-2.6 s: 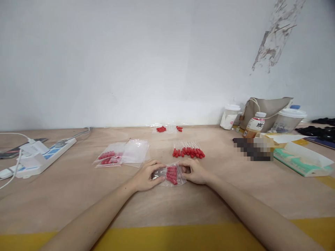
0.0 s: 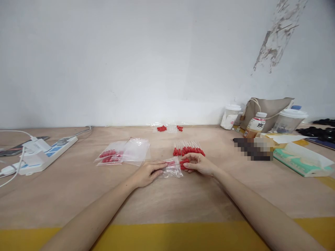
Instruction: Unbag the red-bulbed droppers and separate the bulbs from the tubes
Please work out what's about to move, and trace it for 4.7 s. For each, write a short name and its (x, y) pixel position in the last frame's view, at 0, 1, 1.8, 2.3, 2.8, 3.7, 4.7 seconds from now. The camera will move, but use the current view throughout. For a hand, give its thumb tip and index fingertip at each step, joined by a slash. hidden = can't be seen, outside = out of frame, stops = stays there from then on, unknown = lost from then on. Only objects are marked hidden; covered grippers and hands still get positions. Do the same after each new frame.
bunch of red-bulbed droppers: (182, 165) (197, 146) (198, 148) (199, 149) (201, 150) hidden hidden
right hand: (184, 165)/(182, 161) (203, 149)/(199, 146) (201, 149)/(200, 146) (200, 149)/(200, 147) (204, 144)/(201, 145) (191, 146)/(191, 147) (174, 170)/(176, 166)

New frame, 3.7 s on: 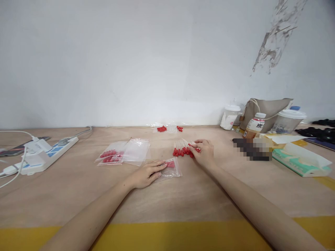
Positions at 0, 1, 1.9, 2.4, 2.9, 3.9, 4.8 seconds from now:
clear zip bag: hidden (168, 171) (169, 172) (169, 172) (168, 173) (134, 148) (137, 148)
bunch of red-bulbed droppers: (169, 165) (171, 166) (185, 159) (184, 146) (178, 150) hidden hidden
right hand: (191, 146)/(191, 147) (174, 170)/(175, 166) (193, 156)/(193, 154) (188, 146)/(182, 143) (182, 152)/(177, 152) (188, 156)/(185, 157) (187, 159)/(184, 159)

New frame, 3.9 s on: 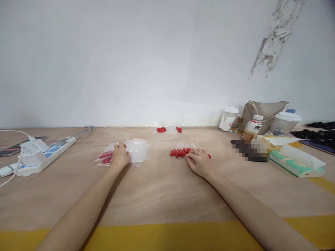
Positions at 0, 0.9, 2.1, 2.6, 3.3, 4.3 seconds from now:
clear zip bag: (107, 153) (110, 152) (159, 158) (159, 158) (159, 158) (159, 161)
left hand: (127, 151)/(126, 146) (105, 161)/(102, 158) (161, 167)/(165, 166) (162, 170)/(160, 170) (161, 172)/(157, 170) (161, 161)/(163, 162)
right hand: (188, 157)/(185, 158) (187, 160)/(184, 160) (184, 163)/(182, 164) (169, 168)/(166, 169) (170, 170)/(165, 171) (167, 169)/(165, 171)

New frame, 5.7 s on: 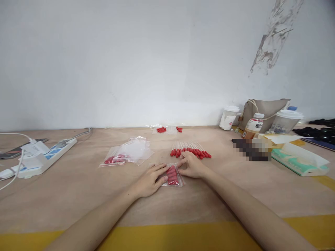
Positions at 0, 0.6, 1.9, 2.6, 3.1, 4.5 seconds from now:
clear zip bag: (170, 175) (169, 174) (165, 172) (164, 172) (162, 175) (162, 175)
bunch of red-bulbed droppers: hidden (169, 170) (170, 167) (189, 144) (173, 150) (170, 152)
left hand: (167, 178)/(171, 167) (165, 176)/(168, 166) (163, 176)/(165, 168) (161, 177)/(165, 167) (159, 151)/(162, 149) (166, 149)/(167, 146)
right hand: (178, 171)/(176, 170) (178, 180)/(172, 169) (173, 170)/(171, 164) (196, 140)/(196, 140) (172, 151)/(168, 151) (183, 166)/(181, 167)

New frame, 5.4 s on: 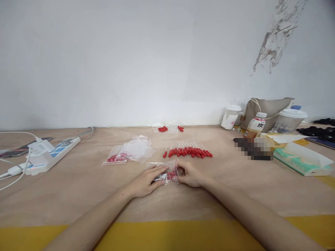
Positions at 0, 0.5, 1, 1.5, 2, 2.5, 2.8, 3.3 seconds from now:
clear zip bag: (164, 174) (166, 173) (166, 173) (163, 175) (163, 175) (163, 175) (168, 173) (150, 167)
bunch of red-bulbed droppers: (170, 176) (180, 169) (196, 145) (178, 149) (177, 150) hidden hidden hidden
left hand: (164, 182)/(170, 168) (164, 183)/(170, 170) (161, 182)/(167, 171) (171, 159)/(170, 146) (173, 159)/(171, 149) (168, 160)/(171, 157) (169, 173)/(171, 159) (149, 154)/(146, 156)
right hand: (176, 180)/(176, 174) (185, 172)/(183, 165) (204, 142)/(201, 139) (177, 145)/(173, 144) (177, 147)/(172, 143) (182, 163)/(181, 162) (178, 180)/(173, 174) (179, 176)/(175, 171)

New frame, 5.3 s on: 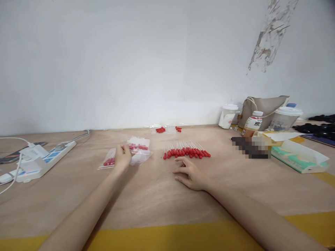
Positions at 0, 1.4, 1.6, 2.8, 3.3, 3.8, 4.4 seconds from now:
clear zip bag: (137, 146) (153, 159) (152, 159) (162, 180) (156, 183) (154, 190) (153, 191)
left hand: (127, 146)/(127, 149) (153, 163)/(151, 153) (153, 163)/(151, 153) (169, 183)/(167, 171) (163, 169)/(166, 161) (166, 171)/(167, 173) (167, 173)/(163, 176)
right hand: (178, 179)/(174, 175) (164, 165)/(169, 167) (160, 164)/(163, 168) (176, 178)/(181, 172) (171, 174)/(174, 177) (167, 178)/(175, 182) (167, 178)/(177, 182)

